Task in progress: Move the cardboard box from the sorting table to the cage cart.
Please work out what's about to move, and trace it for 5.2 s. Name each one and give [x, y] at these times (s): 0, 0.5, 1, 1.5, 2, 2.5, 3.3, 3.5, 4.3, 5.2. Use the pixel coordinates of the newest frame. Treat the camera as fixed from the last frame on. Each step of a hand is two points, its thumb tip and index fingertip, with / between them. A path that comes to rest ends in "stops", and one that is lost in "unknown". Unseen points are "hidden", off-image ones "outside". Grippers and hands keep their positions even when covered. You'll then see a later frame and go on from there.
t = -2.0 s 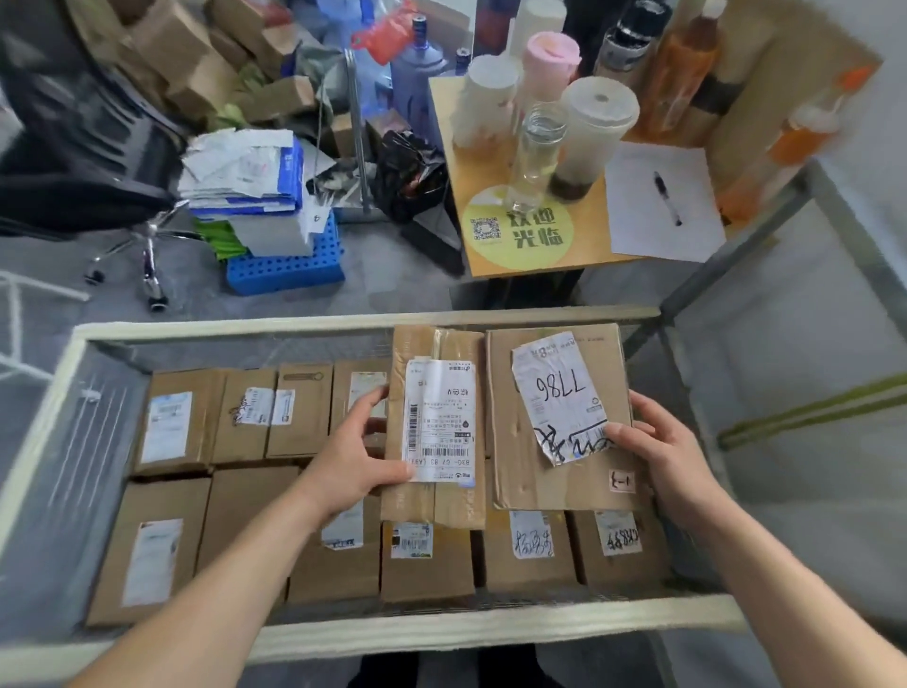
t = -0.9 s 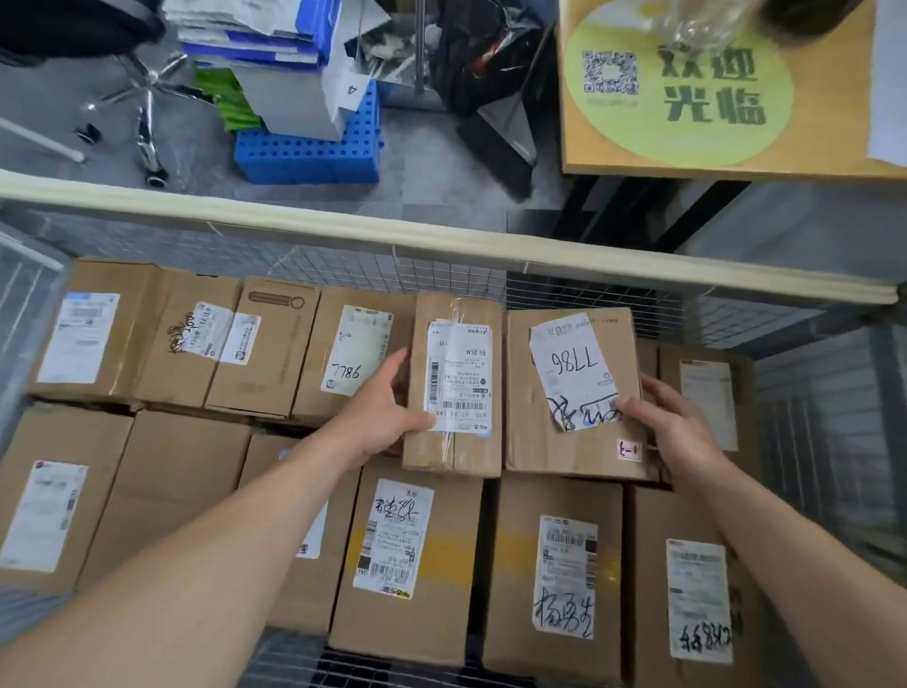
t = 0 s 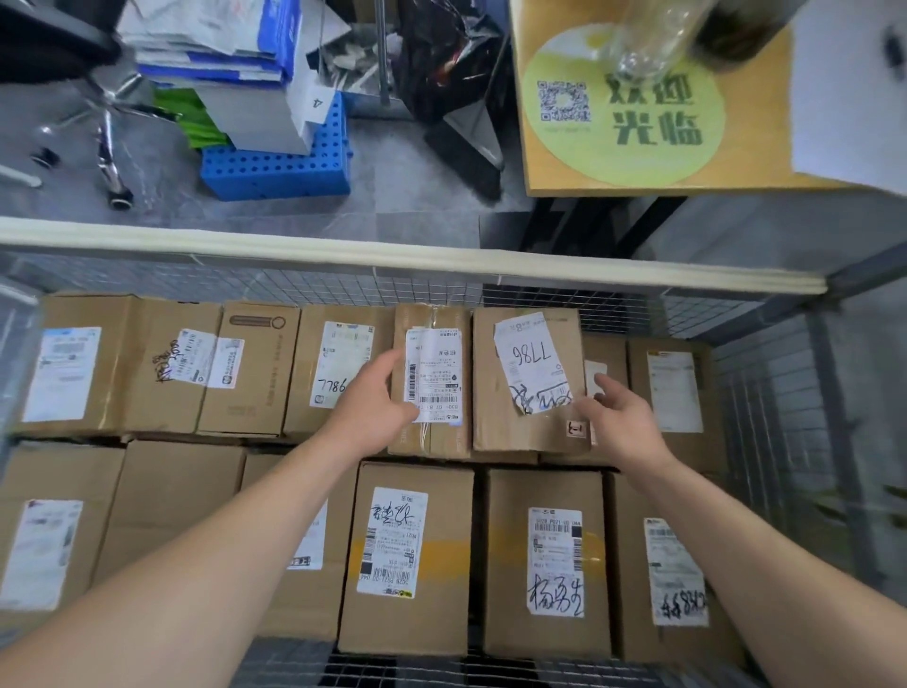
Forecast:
narrow taped cardboard box with barcode label: [432, 380] [429, 450] stops
wide cardboard box with black 7786 on label: [530, 380] [538, 398] stops
left hand: [414, 409]/[405, 347] [477, 408]/[450, 311] unknown
right hand: [577, 397]/[598, 372] [654, 407]/[701, 346] unknown

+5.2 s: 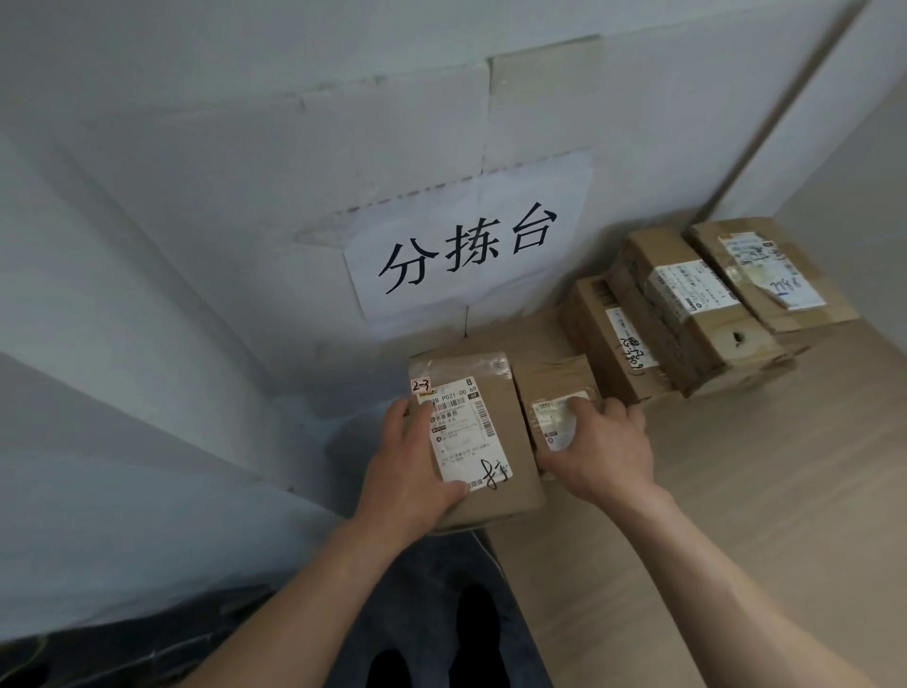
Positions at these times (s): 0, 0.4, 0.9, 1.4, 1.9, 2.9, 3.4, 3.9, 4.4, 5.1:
cardboard box with red 2-3 sticker: [475, 437] [479, 452] [473, 451] [462, 447] [437, 464] outside hidden hidden hidden outside
small cardboard box with yellowish label: [560, 406] [569, 437] [569, 443] [591, 441] [616, 451] outside outside hidden hidden outside
left hand: [468, 484]/[430, 396] [459, 480]/[425, 430] [460, 487]/[423, 425] [434, 501]/[408, 411] [402, 527]/[356, 421] outside unknown
right hand: [536, 449]/[571, 407] [558, 460]/[601, 413] [588, 452]/[596, 434] [613, 481]/[620, 440] [634, 504]/[652, 462] outside/[464, 650] outside unknown

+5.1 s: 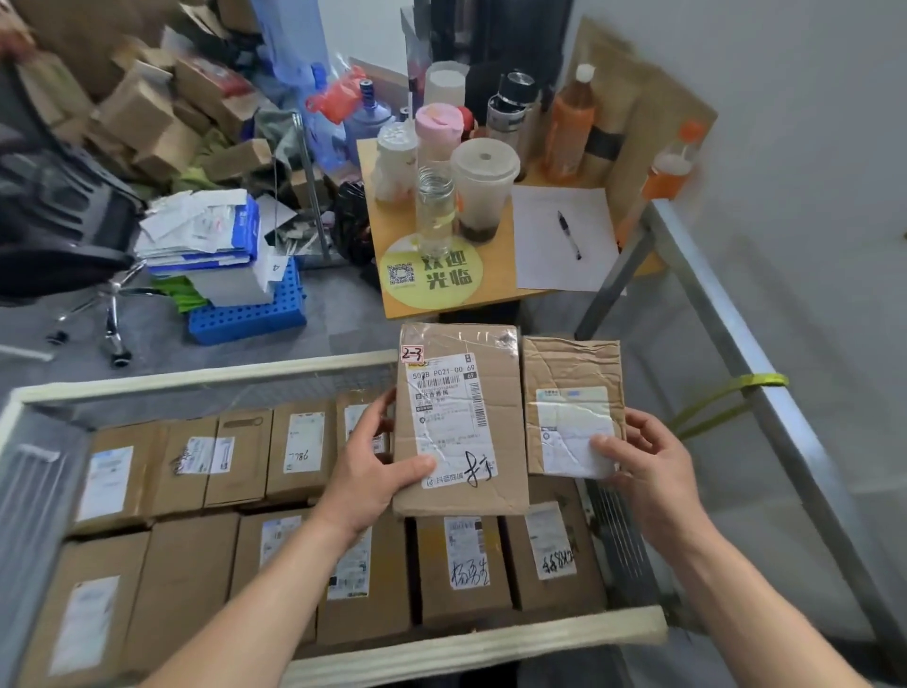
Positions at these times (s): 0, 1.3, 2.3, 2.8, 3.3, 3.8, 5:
cardboard box with red 2-3 sticker: [461, 418] [499, 423] [500, 412] [495, 415] [497, 422] stops
small cardboard box with yellowish label: [572, 407] [571, 422] [556, 414] [550, 415] stops
left hand: [441, 464]/[405, 390] [484, 445]/[462, 410] [491, 436]/[466, 398] [489, 464]/[480, 420] [506, 456]/[488, 406] [527, 443]/[508, 370] unknown
right hand: [592, 441]/[603, 416] [585, 433]/[582, 419] [555, 430]/[573, 409] [550, 441]/[559, 409] [547, 451]/[560, 424] [567, 452]/[605, 412] unknown

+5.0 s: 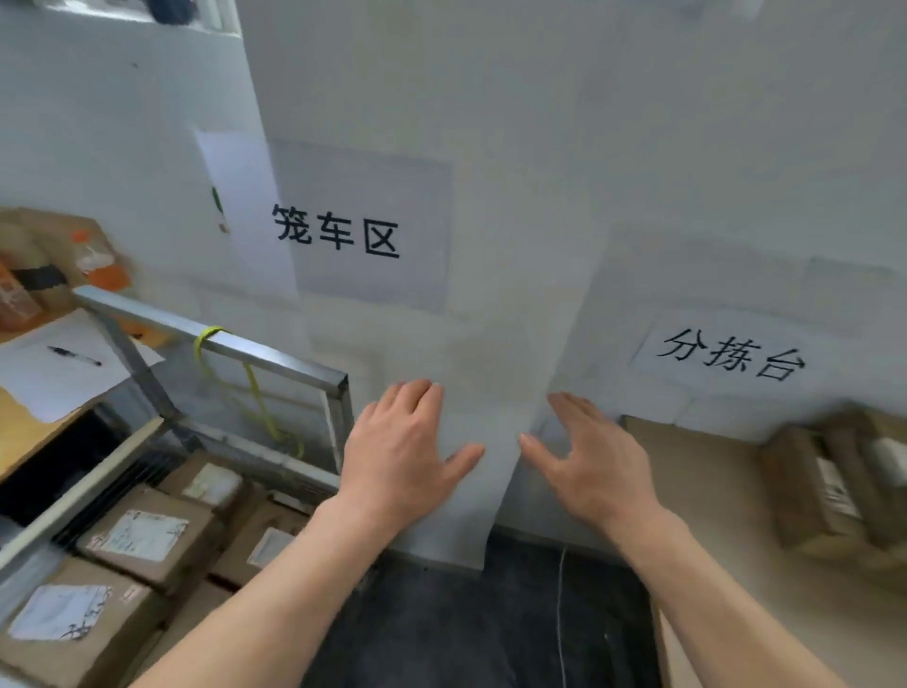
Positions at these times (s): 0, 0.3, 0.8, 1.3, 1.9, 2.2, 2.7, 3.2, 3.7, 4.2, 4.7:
narrow cardboard box with a hole: [879, 461] [879, 461] [879, 461] [879, 461] [879, 461] [885, 475] [881, 488] [876, 490] [872, 484] [853, 485] [854, 485]
left hand: [479, 444]/[435, 406] [646, 456]/[580, 414] [842, 495]/[769, 424] [885, 474]/[848, 422] [888, 464]/[854, 436] [897, 470]/[859, 450] outside/[878, 482] [901, 482]/[884, 477] [896, 472]/[894, 465] [886, 472]/[863, 457] [885, 479]/[866, 449]
right hand: [521, 429]/[549, 387] [686, 449]/[710, 418] [879, 500]/outside outside [903, 498]/outside outside outside outside outside outside outside

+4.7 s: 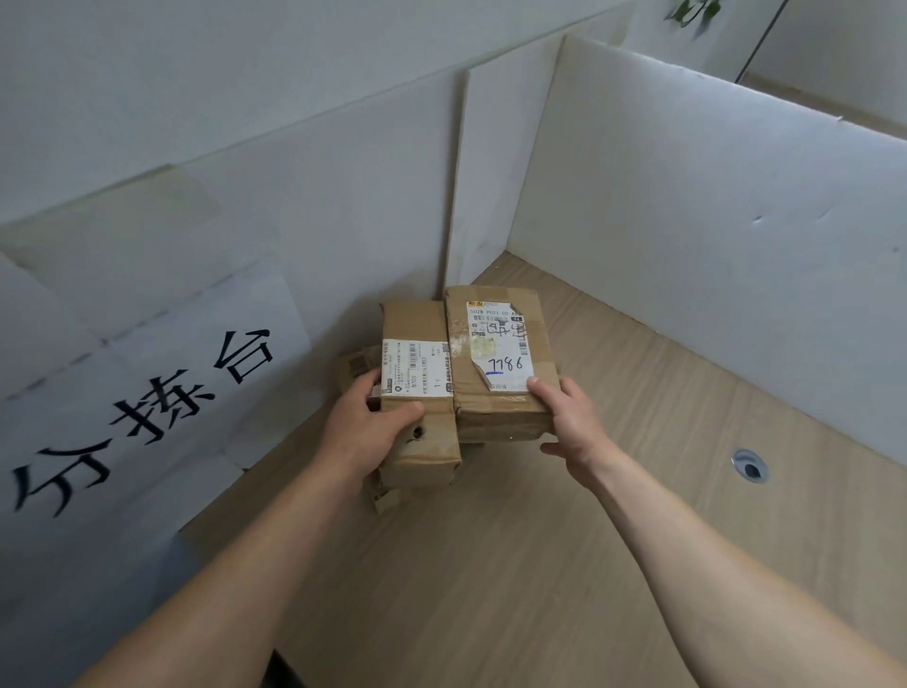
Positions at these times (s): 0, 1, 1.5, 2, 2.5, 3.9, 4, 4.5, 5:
narrow cardboard box with a hole: [419, 382] [442, 375] [475, 394] [494, 463] [460, 524] outside outside outside outside
worn cardboard box with torn blue 7786 label: [500, 350] [548, 349] [620, 371] [672, 430] [683, 501] outside outside outside outside
left hand: [422, 404]/[393, 366] [451, 431]/[416, 371] [514, 488]/[461, 403] [570, 651]/[494, 534] outside/[420, 637] outside outside outside outside
right hand: [527, 377]/[530, 378] [583, 396]/[582, 387] [676, 448]/[671, 428] [781, 585]/[740, 484] outside/[765, 578] outside outside outside outside

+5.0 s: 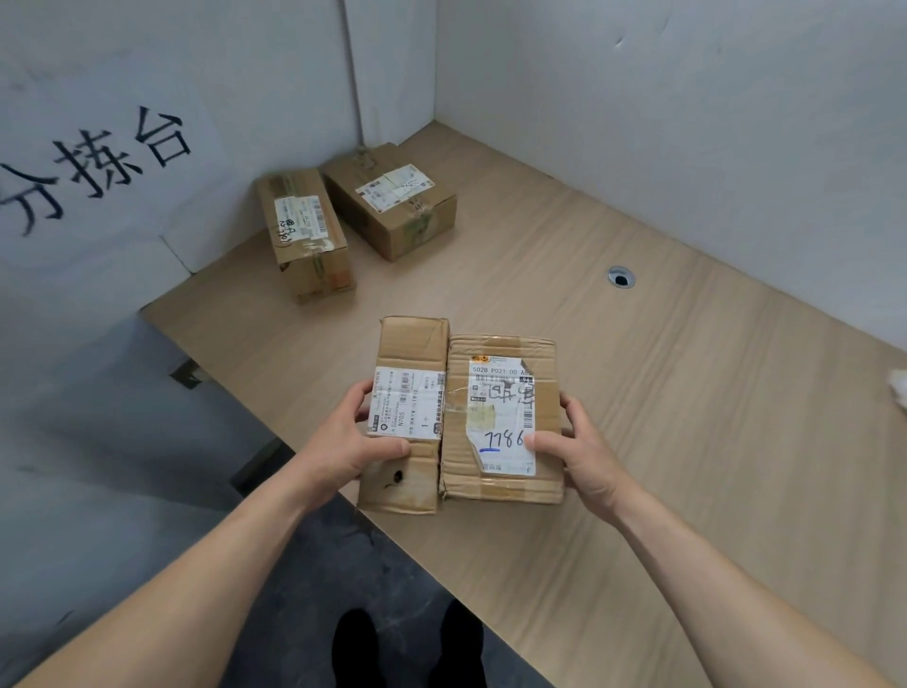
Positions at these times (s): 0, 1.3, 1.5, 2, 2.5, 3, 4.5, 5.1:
narrow cardboard box with a hole: [405, 413] [59, 475] outside outside hidden hidden hidden hidden
worn cardboard box with torn blue 7786 label: [502, 418] [297, 359] [242, 420] outside hidden hidden hidden hidden
left hand: [417, 451]/[391, 380] [86, 546]/[8, 427] [32, 680]/outside outside unknown
right hand: [522, 441]/[534, 392] [337, 391]/[334, 308] [289, 448]/[279, 349] outside unknown

